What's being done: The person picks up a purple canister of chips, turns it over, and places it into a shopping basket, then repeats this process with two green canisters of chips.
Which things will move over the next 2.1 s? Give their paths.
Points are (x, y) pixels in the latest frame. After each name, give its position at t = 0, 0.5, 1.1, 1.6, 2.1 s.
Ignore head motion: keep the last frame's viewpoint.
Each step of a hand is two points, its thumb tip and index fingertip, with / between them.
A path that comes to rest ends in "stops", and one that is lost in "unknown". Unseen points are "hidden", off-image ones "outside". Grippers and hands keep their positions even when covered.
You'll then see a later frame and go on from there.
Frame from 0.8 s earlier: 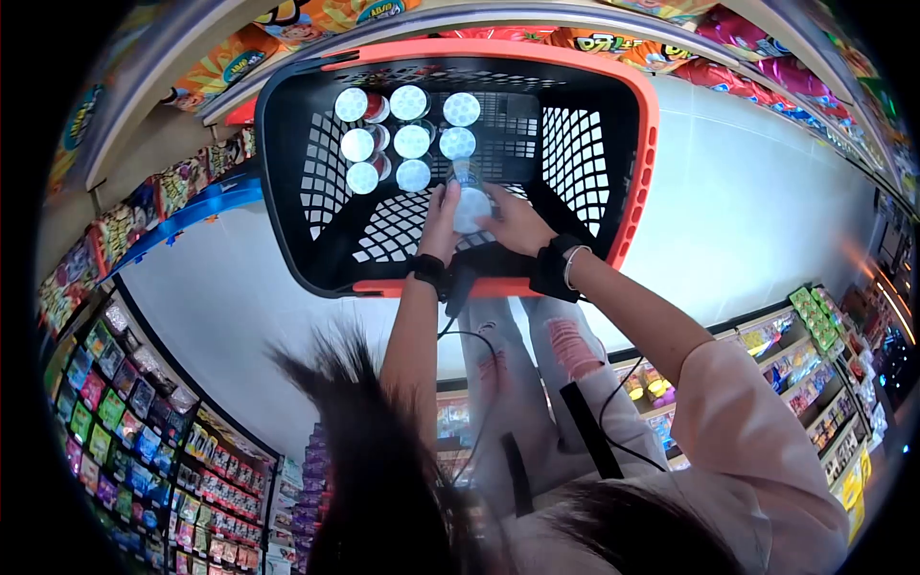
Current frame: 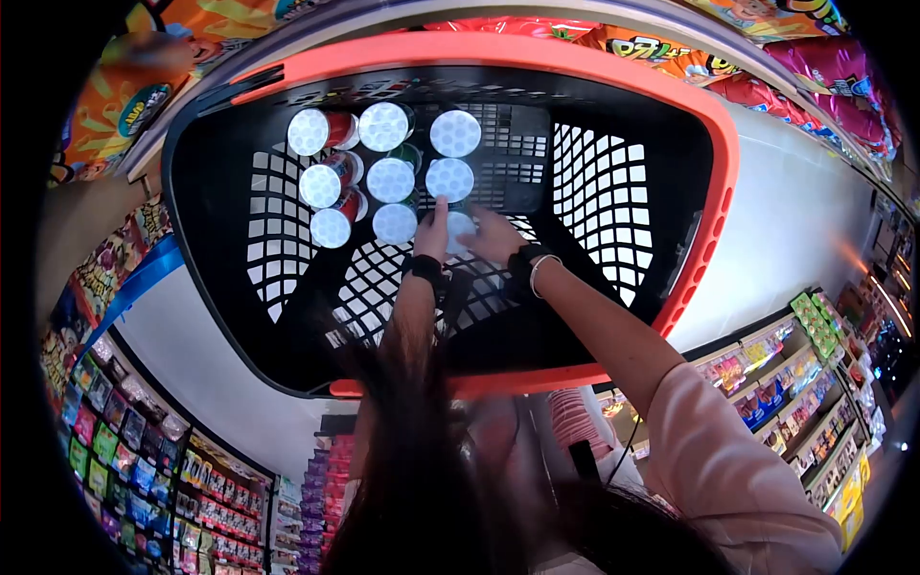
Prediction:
left hand: (439, 198)/(442, 209) (453, 200)/(435, 198) (447, 211)/(435, 203) (386, 378)/(385, 338) unknown
right hand: (461, 238)/(465, 205) (459, 226)/(465, 197) (468, 223)/(464, 195) (588, 316)/(584, 306) unknown

